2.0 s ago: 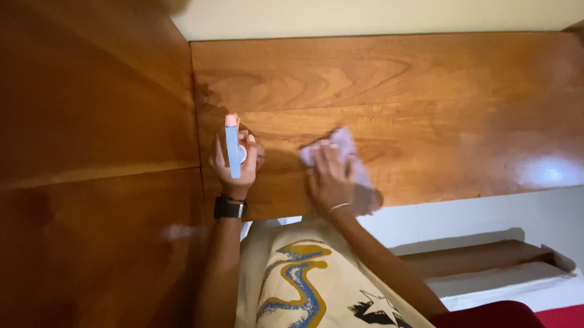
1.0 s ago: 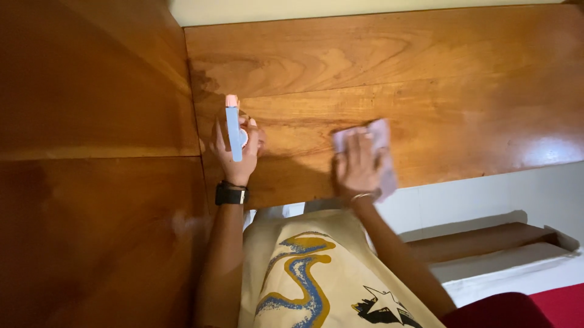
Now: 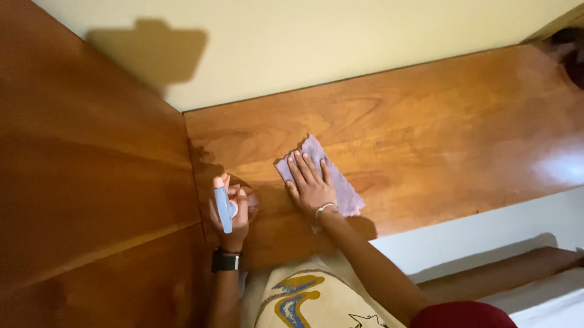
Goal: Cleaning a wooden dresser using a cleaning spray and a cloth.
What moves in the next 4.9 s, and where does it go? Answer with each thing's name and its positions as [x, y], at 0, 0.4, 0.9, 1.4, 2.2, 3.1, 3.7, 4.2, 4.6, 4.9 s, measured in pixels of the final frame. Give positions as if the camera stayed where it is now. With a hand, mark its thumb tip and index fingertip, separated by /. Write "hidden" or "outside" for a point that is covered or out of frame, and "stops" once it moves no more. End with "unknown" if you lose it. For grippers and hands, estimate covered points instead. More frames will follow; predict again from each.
pink spray bottle with blue-grey head: [231, 207] [232, 211] [233, 212] [231, 205] [237, 198] [227, 233] [203, 228] [252, 215] [296, 196] [332, 185]
lilac cleaning cloth: [319, 183] [389, 138] [341, 158] [397, 135] [339, 145] [240, 131] [260, 214] [353, 159] [428, 152] [403, 194]
left hand: [242, 190]/[230, 185] [243, 197]/[228, 180] [244, 198]/[229, 182] [243, 192]/[230, 174] [249, 187]/[234, 167] [239, 209]/[224, 190] [219, 206]/[206, 188] [266, 200]/[253, 178] [311, 187]/[304, 180] [344, 176]/[333, 154]
right hand: [288, 183]/[289, 159] [361, 128]/[369, 105] [316, 147]/[323, 124] [373, 118]/[385, 100] [310, 140]/[316, 117] [209, 137]/[203, 117] [235, 240]/[224, 228] [324, 161]/[324, 138] [400, 137]/[412, 117] [372, 195]/[375, 169]

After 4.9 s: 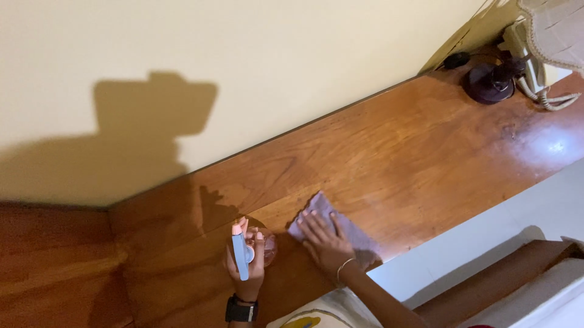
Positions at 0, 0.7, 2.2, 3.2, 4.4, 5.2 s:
pink spray bottle with blue-grey head: [248, 252] [269, 238] [248, 256] [310, 225] [342, 232] [327, 260]
lilac cleaning cloth: [332, 235] [393, 145] [420, 114] [422, 197] [455, 179] [409, 221]
left hand: [260, 240]/[244, 222] [276, 224]/[257, 209] [244, 240]/[240, 225] [322, 214]/[309, 199] [353, 221]/[341, 200] [335, 246]/[313, 231]
right hand: [306, 242]/[301, 218] [361, 136]/[368, 118] [392, 101]/[398, 85] [407, 189]/[403, 191] [432, 164]/[439, 147] [392, 233]/[380, 222]

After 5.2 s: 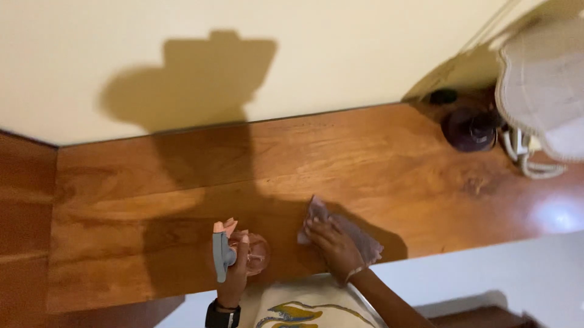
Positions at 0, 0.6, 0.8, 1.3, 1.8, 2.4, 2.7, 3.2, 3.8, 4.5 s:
pink spray bottle with blue-grey head: [233, 255] [243, 268] [247, 266] [243, 269] [228, 276] [196, 289] [156, 293] [82, 283] [71, 287] [64, 311]
lilac cleaning cloth: [338, 237] [335, 222] [335, 222] [375, 161] [267, 203] [317, 195] [254, 201] [221, 214] [190, 163] [105, 174]
left hand: [246, 242]/[230, 223] [256, 250]/[239, 236] [260, 249]/[241, 234] [255, 253]/[239, 237] [239, 257]/[220, 243] [205, 269]/[186, 258] [167, 272]/[146, 261] [101, 264]/[79, 249] [86, 268]/[73, 251] [83, 287]/[51, 268]
right hand: [315, 245]/[307, 231] [372, 180]/[367, 174] [359, 205]/[351, 201] [344, 164]/[355, 141] [247, 234]/[239, 206] [290, 197]/[293, 173] [224, 208]/[226, 180] [203, 224]/[189, 208] [172, 175]/[167, 145] [69, 180]/[61, 160]

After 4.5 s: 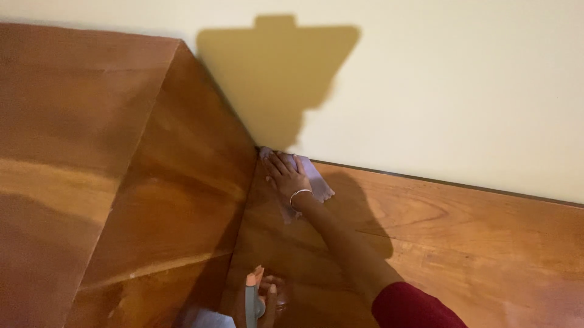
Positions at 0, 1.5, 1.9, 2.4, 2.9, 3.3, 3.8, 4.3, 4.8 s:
pink spray bottle with blue-grey head: [259, 302] [322, 307] [337, 303] [333, 305] [362, 301] [378, 301] [401, 306] [414, 305] [419, 301]
lilac cleaning cloth: [295, 182] [397, 315] [421, 301] [370, 238] [479, 228] [470, 282] [550, 316] [504, 286] outside
left hand: [274, 285]/[253, 256] [333, 292]/[317, 271] [349, 290]/[336, 270] [345, 291]/[327, 269] [375, 289]/[366, 268] [392, 292]/[382, 269] [415, 296]/[402, 270] [426, 295]/[414, 271] [432, 291]/[422, 268]
right hand: [266, 179]/[266, 160] outside/[360, 324] [386, 320]/[380, 289] [342, 240]/[338, 216] [448, 211]/[456, 191] [436, 269]/[444, 244] [509, 291]/[514, 266] [470, 281]/[471, 265] [572, 324]/[583, 300]

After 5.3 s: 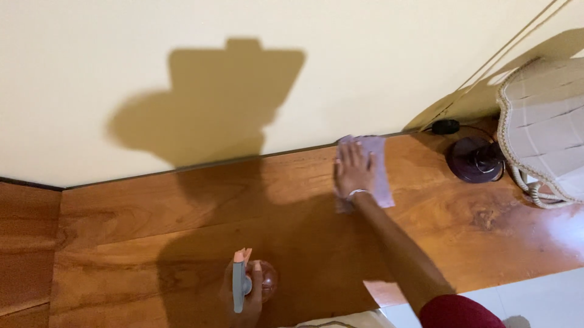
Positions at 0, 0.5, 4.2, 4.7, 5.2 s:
pink spray bottle with blue-grey head: [246, 283] [236, 284] outside [196, 284] [228, 275]
lilac cleaning cloth: [362, 173] [395, 169] [206, 294] [305, 202] [315, 250]
left hand: [257, 268]/[242, 253] [247, 268]/[227, 253] [114, 324]/[98, 313] [208, 270]/[193, 252] [240, 262]/[227, 246]
right hand: [335, 162]/[343, 145] [369, 158]/[371, 142] outside/[171, 312] [279, 197]/[281, 176] [293, 263]/[280, 241]

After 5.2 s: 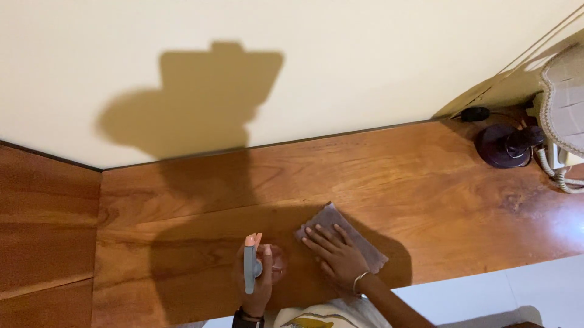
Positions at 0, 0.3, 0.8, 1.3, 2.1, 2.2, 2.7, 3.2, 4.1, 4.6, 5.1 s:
pink spray bottle with blue-grey head: [257, 266] [269, 269] [278, 268] [278, 265] [283, 263] [283, 264] [283, 265] [245, 275] [155, 304] [139, 316] outside
lilac cleaning cloth: [340, 246] [361, 206] [326, 232] [334, 214] [329, 210] [322, 216] [313, 224] [305, 203] [240, 205] [232, 251] [208, 195]
left hand: [268, 254]/[256, 238] [278, 256]/[270, 242] [287, 256]/[275, 238] [286, 252]/[276, 235] [292, 251]/[283, 236] [292, 253]/[283, 235] [294, 257]/[287, 236] [253, 267]/[247, 245] [167, 294]/[159, 280] [153, 301]/[143, 293] [147, 315]/[132, 300]
right hand: [318, 258]/[306, 235] [336, 202]/[333, 179] [306, 231]/[294, 217] [310, 209]/[302, 193] [309, 198]/[304, 182] [300, 208]/[292, 194] [289, 223]/[284, 202] [275, 198]/[277, 177] [209, 204]/[209, 183] [207, 267]/[189, 248] [175, 196]/[175, 175]

